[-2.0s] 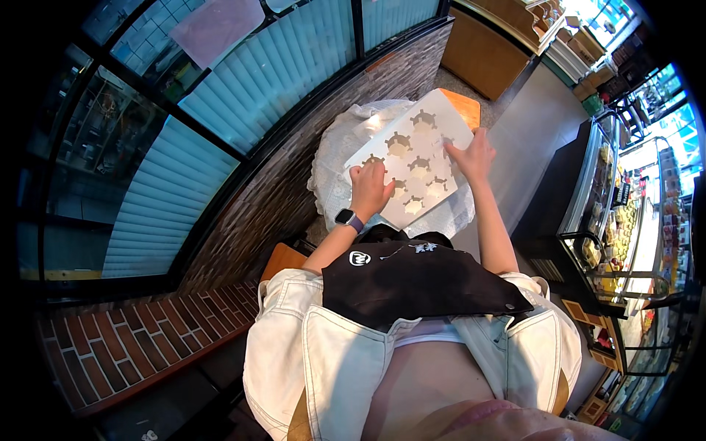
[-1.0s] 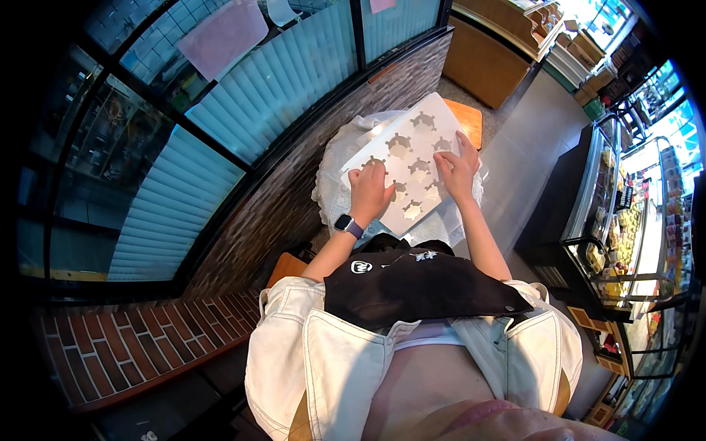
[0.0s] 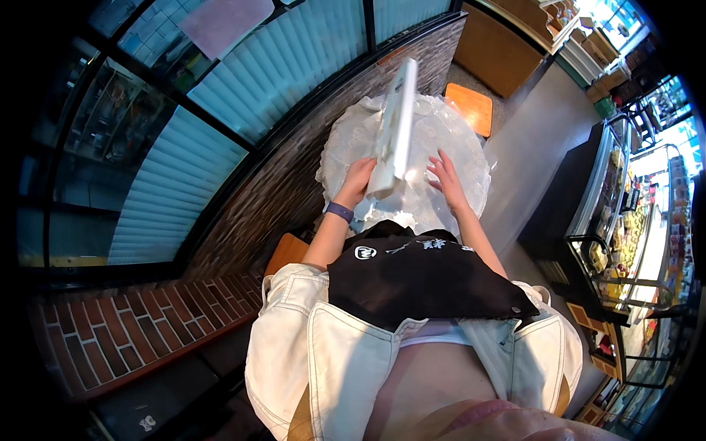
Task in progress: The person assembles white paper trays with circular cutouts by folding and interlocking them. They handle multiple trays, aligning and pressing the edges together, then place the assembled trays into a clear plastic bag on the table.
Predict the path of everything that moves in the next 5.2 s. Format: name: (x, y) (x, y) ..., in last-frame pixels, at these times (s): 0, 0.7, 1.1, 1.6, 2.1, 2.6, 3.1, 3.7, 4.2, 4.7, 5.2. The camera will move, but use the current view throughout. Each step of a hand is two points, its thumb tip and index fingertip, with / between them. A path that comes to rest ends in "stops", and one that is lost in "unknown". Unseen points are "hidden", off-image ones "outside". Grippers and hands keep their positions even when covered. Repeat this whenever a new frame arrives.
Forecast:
stack of white paper trays with cutouts: (394, 130) (426, 126) (429, 133) (417, 176) (430, 144) (454, 150) (448, 182) (413, 200) (418, 226) (420, 189) (423, 184)
left hand: (378, 158)/(377, 165) (418, 159)/(424, 155) (454, 199)/(451, 143) (365, 156)/(362, 131) (433, 158)/(389, 103) (430, 179)/(425, 146) (413, 181)/(414, 163) (360, 204)/(357, 193) (361, 235)/(363, 228) (366, 199)/(368, 192) (409, 195)/(419, 177)
right hand: (434, 165)/(439, 151) (466, 143)/(465, 136) (459, 154)/(460, 133) (495, 153)/(481, 143) (483, 170)/(486, 145) (423, 196)/(444, 158) (436, 190)/(445, 168) (480, 174)/(468, 165) (473, 219)/(469, 216) (486, 191)/(490, 176) (433, 191)/(433, 177)

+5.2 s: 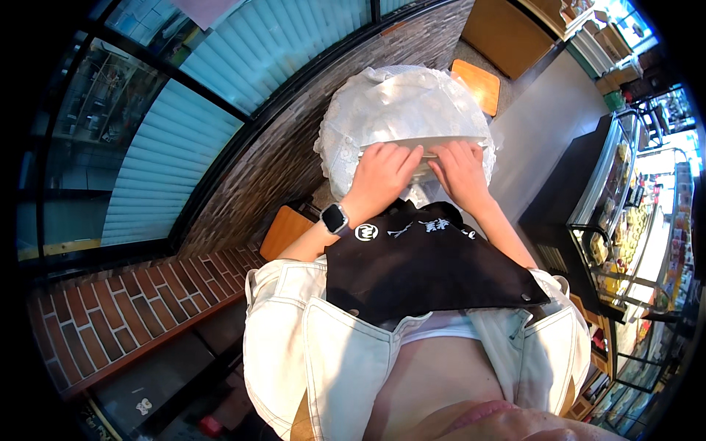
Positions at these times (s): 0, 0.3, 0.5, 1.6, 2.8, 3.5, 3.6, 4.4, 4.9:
stack of white paper trays with cutouts: (424, 158) (425, 164) (425, 160) (423, 162) (430, 160) (457, 154) (455, 159) (475, 184) (457, 185)
left hand: (408, 169)/(420, 151) (416, 167)/(412, 150) (416, 165)/(411, 152) (399, 160)/(391, 150) (384, 102)/(384, 98) (423, 92)/(429, 87) (421, 103)/(429, 98) (444, 146)/(442, 113) (441, 150)/(442, 130)
right hand: (434, 166)/(434, 151) (431, 169)/(438, 153) (432, 167)/(439, 153) (456, 162)/(458, 149) (483, 117)/(484, 119) (438, 89)/(442, 81) (437, 93)/(439, 84) (456, 144)/(461, 121) (455, 153)/(461, 130)

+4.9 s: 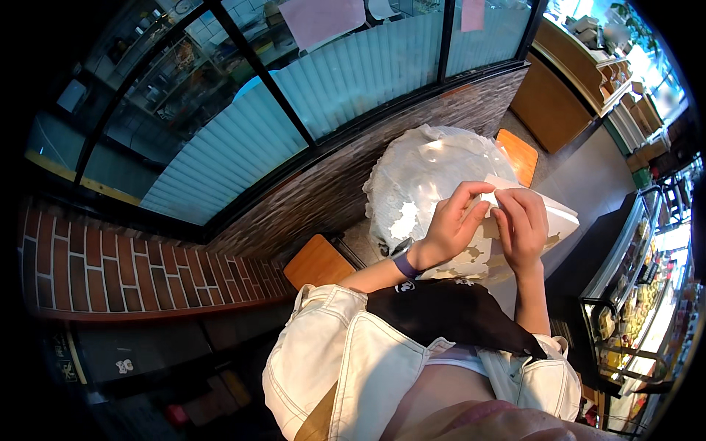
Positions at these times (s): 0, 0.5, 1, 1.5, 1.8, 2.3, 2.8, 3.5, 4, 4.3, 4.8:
stack of white paper trays with cutouts: (491, 237) (478, 218) (464, 234) (464, 235) (465, 235) (464, 231) (464, 231) (468, 234) (466, 234) (466, 233) (442, 159)
left hand: (483, 207)/(487, 190) (414, 151)/(421, 145) (429, 180)/(430, 162) (496, 214)/(495, 177) (496, 207)/(493, 175) (494, 204)/(489, 174) (492, 205)/(486, 179) (432, 183)/(431, 165) (436, 178)/(433, 170) (435, 183)/(436, 170) (361, 131)/(363, 127)
right hand: (494, 210)/(502, 192) (561, 172)/(555, 173) (529, 196)/(529, 183) (514, 207)/(521, 185) (514, 209)/(522, 182) (517, 196)/(519, 176) (518, 197)/(520, 183) (531, 198)/(528, 191) (523, 199)/(522, 193) (522, 200)/(521, 192) (526, 182)/(531, 162)

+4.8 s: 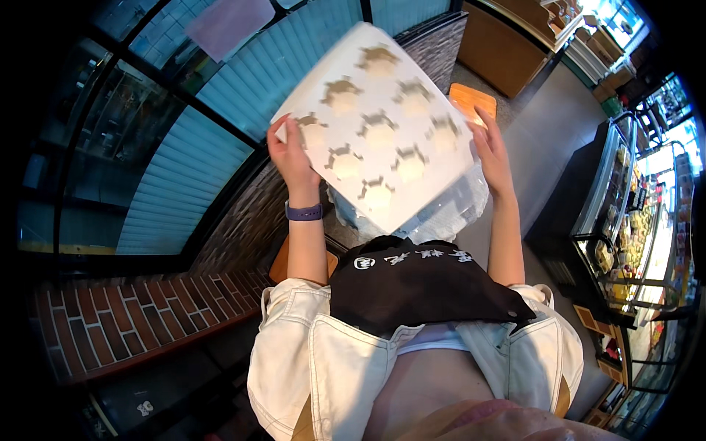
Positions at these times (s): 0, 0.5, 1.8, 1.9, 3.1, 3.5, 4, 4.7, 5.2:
stack of white paper trays with cutouts: (377, 128) (434, 139) (438, 168) (437, 175) (422, 182) (414, 191) (420, 192) (420, 190) (424, 183)
left hand: (289, 123)/(291, 119) (358, 168)/(369, 168) (384, 137)/(377, 109) (382, 139)/(378, 117) (395, 180)/(390, 155) (398, 199)/(403, 180) (410, 199)/(410, 185) (407, 197)/(408, 186) (408, 190)/(411, 180)
right hand: (474, 129)/(477, 108) (480, 141)/(505, 102) (522, 157)/(529, 144) (522, 158)/(527, 146) (450, 169)/(454, 154) (427, 194)/(420, 182) (431, 200)/(432, 186) (429, 202)/(431, 184) (452, 189)/(448, 176)

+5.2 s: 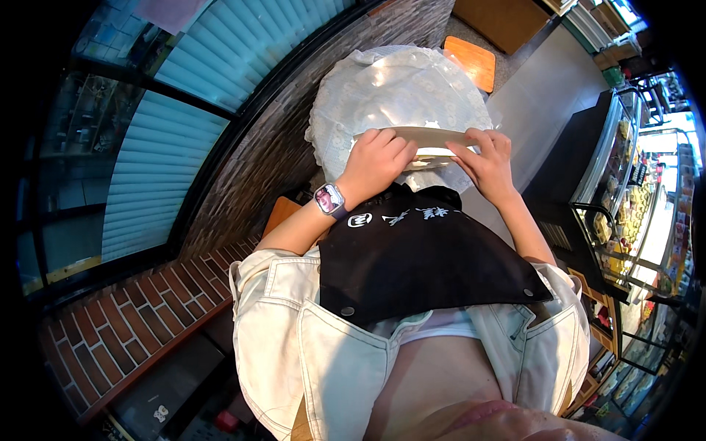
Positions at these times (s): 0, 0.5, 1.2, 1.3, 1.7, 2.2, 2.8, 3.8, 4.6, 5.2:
stack of white paper trays with cutouts: (426, 151) (417, 155) (412, 146) (411, 153) (411, 166) (413, 170) (420, 165) (432, 183) (430, 177) (431, 177)
left hand: (407, 158)/(411, 148) (374, 147)/(379, 141) (444, 87)/(434, 52) (445, 93)/(432, 63) (448, 107)/(426, 81) (451, 114)/(426, 89) (365, 106)/(359, 67) (363, 103)/(362, 62) (376, 107)/(356, 84) (381, 110)/(369, 83)
right hand: (457, 158)/(453, 144) (472, 149)/(466, 139) (479, 46)/(470, 48) (474, 55)/(466, 56) (452, 103)/(448, 74) (454, 106)/(448, 82) (466, 108)/(462, 79) (393, 115)/(382, 76) (400, 114)/(389, 75) (397, 115)/(393, 85)

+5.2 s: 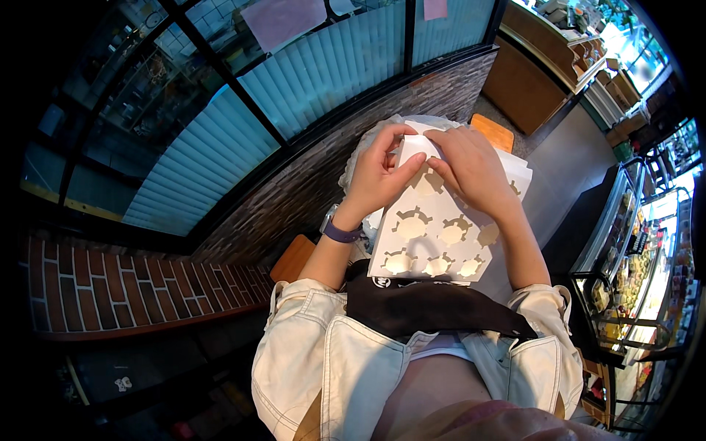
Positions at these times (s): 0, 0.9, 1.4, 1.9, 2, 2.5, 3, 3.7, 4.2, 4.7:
stack of white paper trays with cutouts: (450, 213) (438, 210) (434, 211) (436, 210) (435, 209) (434, 208) (432, 209) (431, 211) (437, 200) (430, 213)
left hand: (421, 157)/(415, 135) (394, 147)/(396, 141) (398, 151)/(398, 142) (406, 153)/(403, 143) (402, 151)/(400, 143) (397, 149)/(396, 143) (395, 152)/(393, 141) (404, 151)/(403, 147) (404, 136)/(403, 135) (419, 178)/(418, 173)
right hand: (432, 162)/(433, 139) (490, 155)/(485, 143) (499, 152)/(489, 152) (499, 151)/(497, 153) (500, 152)/(499, 152) (502, 157)/(495, 150) (497, 159)/(488, 157) (478, 157)/(476, 153) (475, 135)/(478, 118) (456, 170)/(454, 163)

